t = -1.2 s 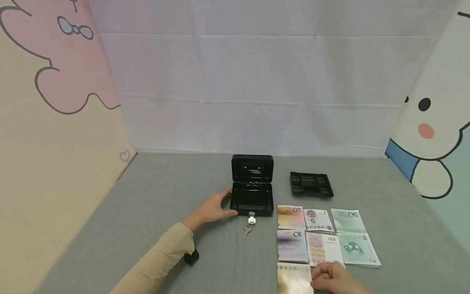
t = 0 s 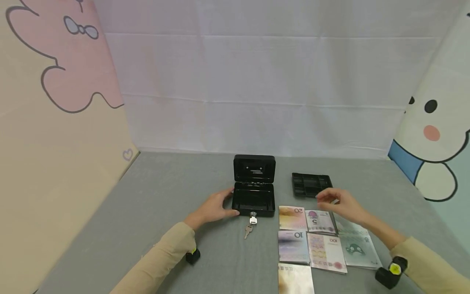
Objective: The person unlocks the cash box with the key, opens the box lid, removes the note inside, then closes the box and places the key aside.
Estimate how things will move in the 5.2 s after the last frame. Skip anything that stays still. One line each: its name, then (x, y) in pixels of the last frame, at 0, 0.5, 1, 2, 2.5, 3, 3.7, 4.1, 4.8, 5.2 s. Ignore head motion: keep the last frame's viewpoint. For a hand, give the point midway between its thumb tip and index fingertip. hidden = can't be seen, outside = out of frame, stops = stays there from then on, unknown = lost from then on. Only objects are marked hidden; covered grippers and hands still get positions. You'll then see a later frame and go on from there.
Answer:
black coin tray: (311, 185) (311, 185) (311, 185) (293, 177) (293, 179) (275, 185) (251, 194) stops
right hand: (317, 202) (313, 186) (313, 189) (297, 182) (296, 184) (279, 190) (255, 194) (254, 197) (254, 198) (255, 193)

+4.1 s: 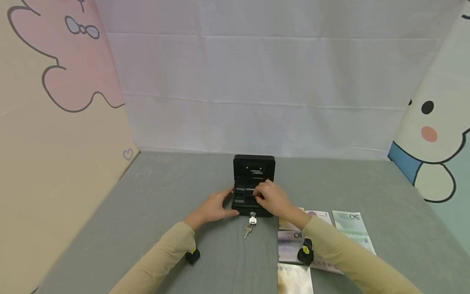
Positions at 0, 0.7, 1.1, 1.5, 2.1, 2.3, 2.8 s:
left hand: (236, 199) (236, 199) (236, 199) (236, 199) (233, 190) (232, 177) unknown
right hand: (253, 197) (254, 198) (255, 193) (266, 184) (277, 171) (276, 166) unknown

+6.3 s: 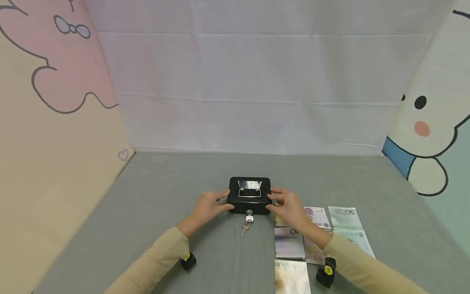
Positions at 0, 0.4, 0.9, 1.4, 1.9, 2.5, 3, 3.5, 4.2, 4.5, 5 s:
right hand: (265, 201) (266, 200) (256, 218) (249, 223) (246, 221) (247, 222) (249, 222) stops

